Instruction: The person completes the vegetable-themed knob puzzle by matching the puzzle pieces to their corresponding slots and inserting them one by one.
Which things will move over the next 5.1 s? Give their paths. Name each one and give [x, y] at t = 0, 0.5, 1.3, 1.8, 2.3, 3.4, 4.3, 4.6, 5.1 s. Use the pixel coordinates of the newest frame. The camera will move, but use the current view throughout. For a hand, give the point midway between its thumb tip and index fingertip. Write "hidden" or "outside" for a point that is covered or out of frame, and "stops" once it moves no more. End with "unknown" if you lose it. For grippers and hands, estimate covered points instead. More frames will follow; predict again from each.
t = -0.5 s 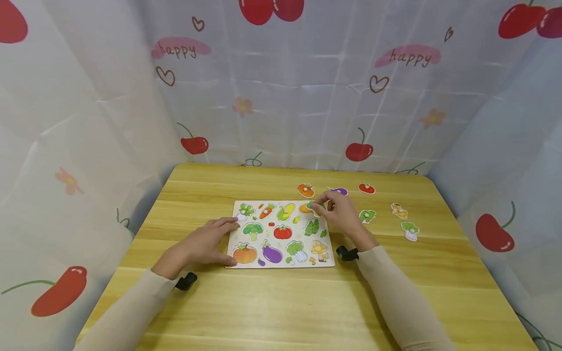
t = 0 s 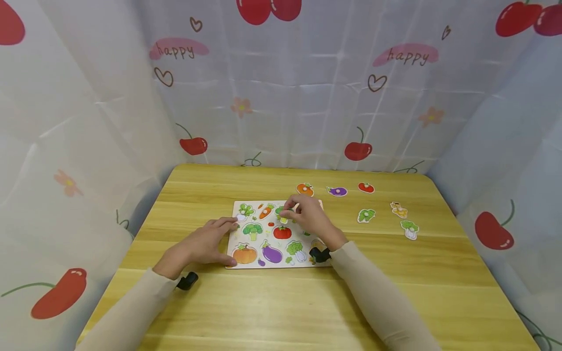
green broccoli puzzle piece: [282, 214] [260, 223] [251, 231] stops
right hand: [285, 214] [263, 224] [253, 230] [252, 231] [252, 231] [280, 212] [355, 186] [365, 186] [365, 190]

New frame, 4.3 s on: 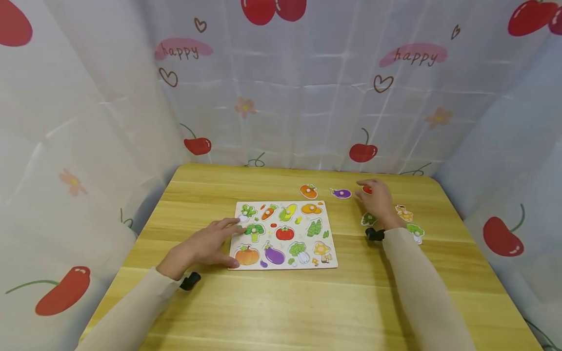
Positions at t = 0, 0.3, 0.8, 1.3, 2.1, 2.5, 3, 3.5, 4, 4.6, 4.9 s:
red tomato puzzle piece: [368, 189] [371, 190] [367, 194] [366, 196] [359, 198] [343, 206] [320, 220] [297, 229] [284, 233] stops
right hand: [359, 188] [369, 188] [370, 192] [370, 194] [363, 196] [348, 205] [323, 220] [301, 228] [287, 232] stops

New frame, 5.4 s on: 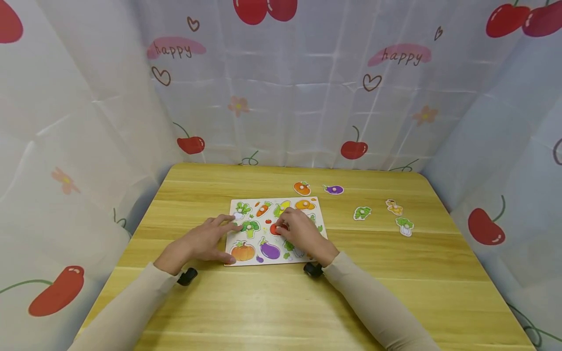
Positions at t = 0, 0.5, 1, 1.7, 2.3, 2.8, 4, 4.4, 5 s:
green pea pod puzzle piece: [362, 213] [362, 213] [362, 213] [362, 213] [362, 213] [359, 212] [357, 215] [355, 216] [343, 217]
right hand: [278, 229] [277, 229] [279, 227] [308, 216] [349, 207] [363, 212] [360, 215] [358, 215] [347, 217]

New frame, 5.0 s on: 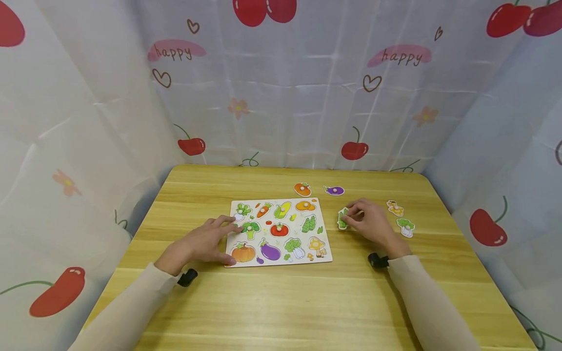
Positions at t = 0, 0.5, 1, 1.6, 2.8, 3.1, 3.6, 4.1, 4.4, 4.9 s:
green pea pod puzzle piece: [343, 218] [327, 219] [310, 224] stops
right hand: [348, 218] [332, 220] [316, 221] [310, 223] [309, 224] [308, 224] [308, 223] [310, 204] [308, 194] [303, 189]

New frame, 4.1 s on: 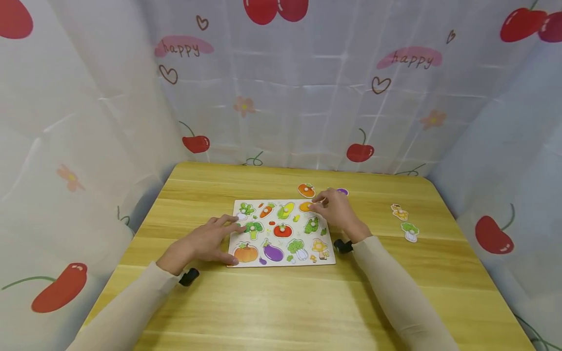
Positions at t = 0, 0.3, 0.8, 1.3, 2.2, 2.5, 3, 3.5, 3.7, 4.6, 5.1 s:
orange pumpkin puzzle piece: [306, 190] [306, 190] [305, 190] [305, 191] [300, 194] [287, 211] [257, 239] [244, 252] stops
right hand: [314, 206] [312, 195] [307, 190] [307, 191] [303, 196] [290, 213] [261, 240] [249, 252] [245, 253] [246, 254] [256, 244]

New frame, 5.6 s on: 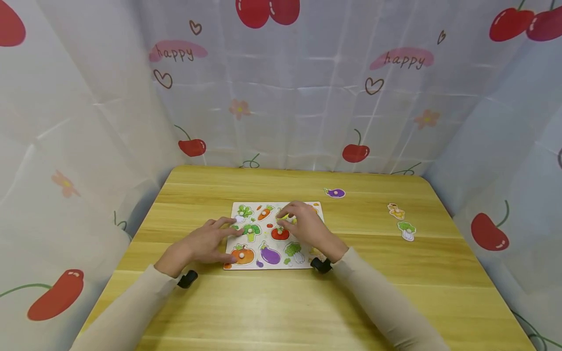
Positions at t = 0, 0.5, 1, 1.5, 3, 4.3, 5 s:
purple eggplant puzzle piece: [335, 193] [335, 193] [336, 192] [332, 195] [281, 235] [267, 253] [270, 255]
right hand: [280, 222] [312, 203] [334, 192] [337, 194] [283, 236] [266, 255] [282, 246]

